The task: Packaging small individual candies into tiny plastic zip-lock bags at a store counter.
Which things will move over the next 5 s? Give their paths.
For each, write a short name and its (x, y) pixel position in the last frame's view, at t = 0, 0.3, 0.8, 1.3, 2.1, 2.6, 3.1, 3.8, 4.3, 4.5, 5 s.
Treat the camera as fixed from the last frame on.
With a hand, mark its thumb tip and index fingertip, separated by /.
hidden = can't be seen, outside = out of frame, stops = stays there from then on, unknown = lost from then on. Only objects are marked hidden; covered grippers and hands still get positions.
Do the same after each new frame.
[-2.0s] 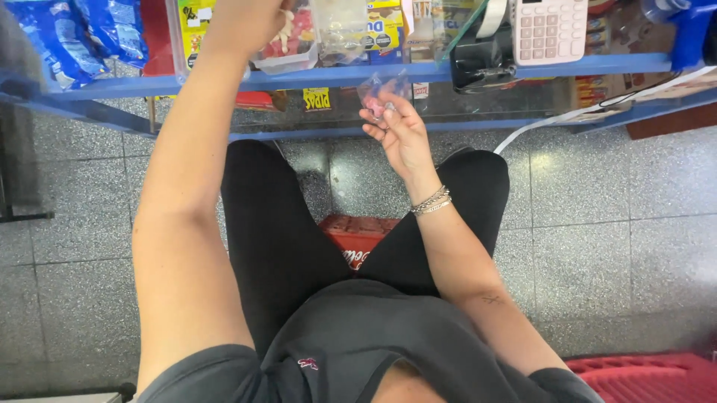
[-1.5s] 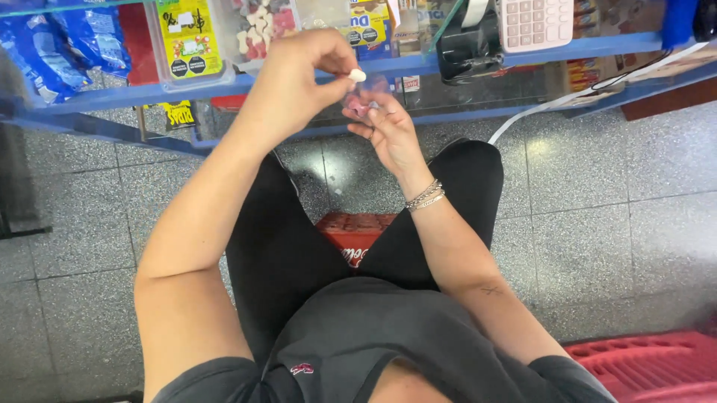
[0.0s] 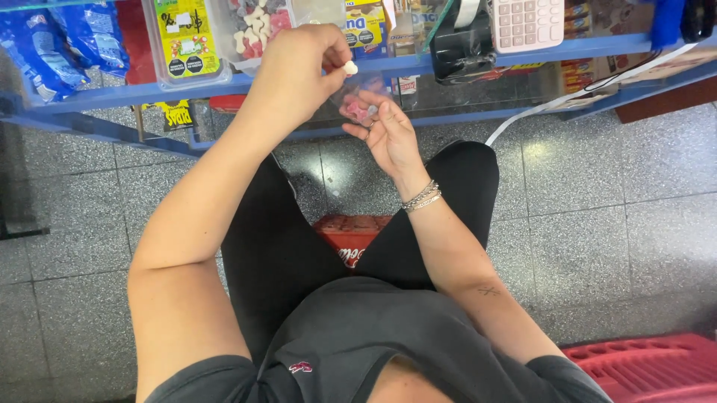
white bone-shaped candy: (350, 67) (360, 81) (355, 80) (363, 87) (346, 89) (367, 106) (365, 103) (383, 105) (381, 121) (374, 120) (385, 106)
left hand: (346, 72)/(346, 66) (348, 87)/(355, 79) (346, 85)/(350, 81) (353, 90)/(355, 85) (332, 89)/(336, 89) (365, 88)/(363, 81) (352, 90)/(357, 89) (371, 115)/(370, 102) (365, 130)/(358, 108) (358, 125)/(354, 106) (344, 115)/(335, 97)
right hand: (381, 104)/(361, 96) (383, 104)/(363, 95) (384, 104)/(362, 96) (380, 107)/(361, 97) (379, 108)/(359, 94) (382, 107)/(364, 102) (365, 119)/(356, 107) (366, 115)/(376, 101) (366, 125)/(371, 113) (372, 121)/(369, 112) (385, 111)/(379, 98)

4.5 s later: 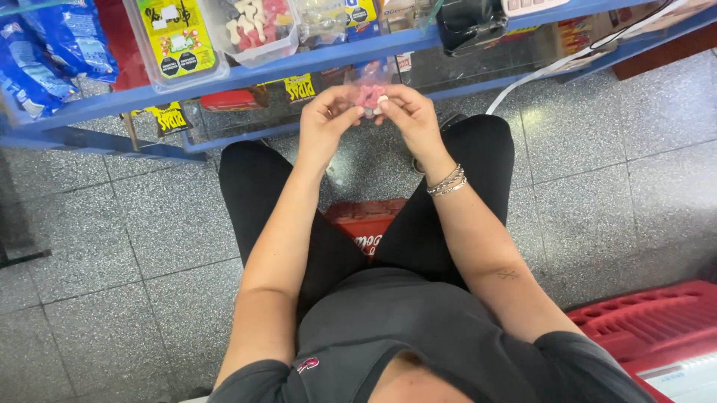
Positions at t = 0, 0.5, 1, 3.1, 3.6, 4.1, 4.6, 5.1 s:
white bone-shaped candy: (382, 101) (391, 86) (378, 84) (375, 81) (376, 89) (383, 91) (383, 99) (383, 107)
left hand: (366, 108)/(359, 89) (352, 99)/(341, 81) (260, 0)/(262, 10) unknown
right hand: (379, 102)/(375, 93) (392, 90)/(385, 78) (376, 92)/(364, 78) (384, 84)/(364, 70) (385, 90)/(367, 81) (390, 92)/(371, 76) (385, 99)/(382, 93) (372, 112)/(377, 92)

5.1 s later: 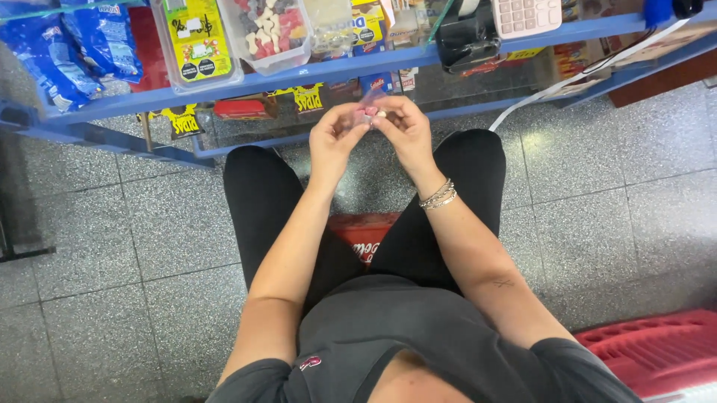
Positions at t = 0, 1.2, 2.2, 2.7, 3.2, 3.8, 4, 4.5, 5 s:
small clear bag of candies: (367, 110) (363, 121) (373, 130) (369, 129) (363, 121) stops
white bone-shaped candy: (381, 114) (377, 136) (388, 135) (382, 135) (374, 124) stops
piece of clear tape: hidden hidden hidden hidden hidden hidden (468, 31) (467, 49) (466, 52)
left hand: (372, 125)/(361, 104) (352, 116)/(359, 109) (344, 118)/(356, 100) (357, 126)/(358, 117) (346, 118)/(347, 110) stops
right hand: (370, 118)/(376, 100) (372, 118)/(376, 106) (388, 119)/(383, 119) (388, 117)/(379, 120) (489, 69)/(490, 60) (468, 24)/(472, 37) (473, 24)/(480, 38) (474, 43)/(478, 60) (468, 48)/(472, 61)

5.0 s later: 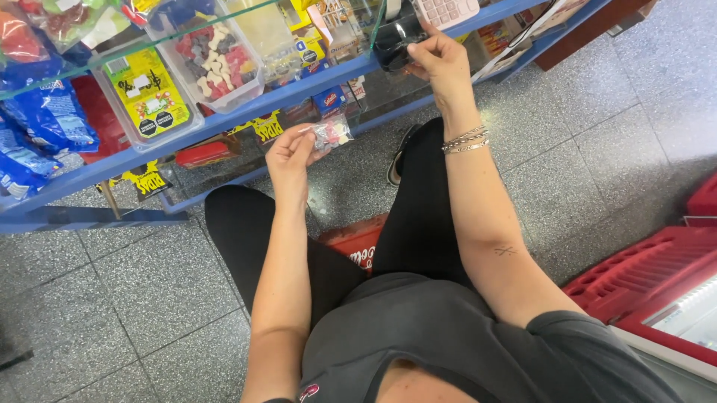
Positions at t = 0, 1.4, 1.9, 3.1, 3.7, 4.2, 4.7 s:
small clear bag of candies: (330, 133) (318, 131) (320, 132) (335, 32) (339, 27) stops
white bone-shaped candy: (342, 132) (326, 125) hidden hidden hidden hidden hidden
stack of clear plastic bags: (270, 36) (270, 36) (270, 36) (270, 36) (270, 36) (264, 33) (250, 23)
piece of clear tape: (408, 50) (324, 136) (324, 134) hidden hidden hidden hidden
left hand: (313, 136)/(312, 127) (304, 136)/(300, 126) (307, 136)/(304, 126) (335, 55)/(335, 35) (239, 58)/(249, 48) (297, 91)/(288, 92) (261, 64)/(267, 59)
right hand: (409, 46)/(416, 57) (321, 143)/(330, 121) (321, 136)/(341, 109) (362, 123)/(354, 118) (352, 133)/(345, 129) (357, 127)/(353, 121) (353, 133)/(348, 128)

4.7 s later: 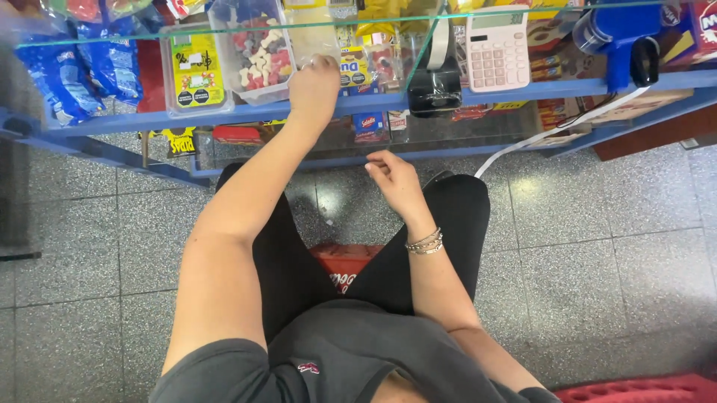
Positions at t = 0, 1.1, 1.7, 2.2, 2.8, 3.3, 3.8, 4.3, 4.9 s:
empty clear plastic bag: hidden (351, 136) (378, 148) (374, 145) (369, 146) (368, 162) (354, 157) (353, 160) (365, 159)
stack of clear plastic bags: (313, 39) (338, 75) (330, 59) (320, 65) stops
left hand: (313, 76)/(319, 74) (335, 137)/(335, 138) (358, 105)/(350, 87) unknown
right hand: (369, 166)/(366, 160) (370, 160)/(375, 132) (399, 147)/(399, 140) (399, 146)/(395, 142) (395, 144)/(391, 138) (388, 154)/(385, 148) (368, 158)/(367, 152) (370, 161)/(371, 151) (381, 156)/(381, 167)

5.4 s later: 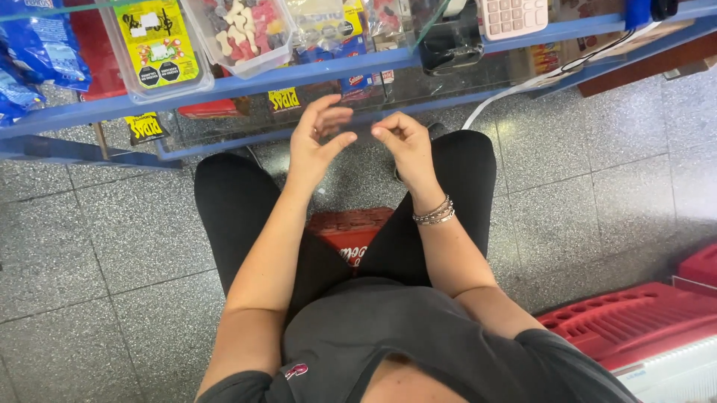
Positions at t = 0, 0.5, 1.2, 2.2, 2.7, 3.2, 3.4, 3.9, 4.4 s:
empty clear plastic bag: (361, 123) (358, 129) (359, 143) (355, 143) (355, 136) (359, 142) (357, 132) (365, 133) (360, 126)
left hand: (361, 135)/(339, 95) (354, 132)/(353, 125) (361, 137)/(363, 128) (362, 134)/(362, 133) (357, 132)/(357, 126) (366, 143)/(362, 126) (355, 131)/(354, 136) (348, 126)/(358, 121) (348, 124)/(353, 129)
right hand: (371, 128)/(373, 127) (365, 136)/(367, 130) (372, 129)/(375, 130) (364, 131)/(365, 131) (368, 129)/(366, 125) (374, 124)/(375, 138) (362, 139)/(365, 129) (384, 118)/(378, 132) (377, 122)/(374, 122)

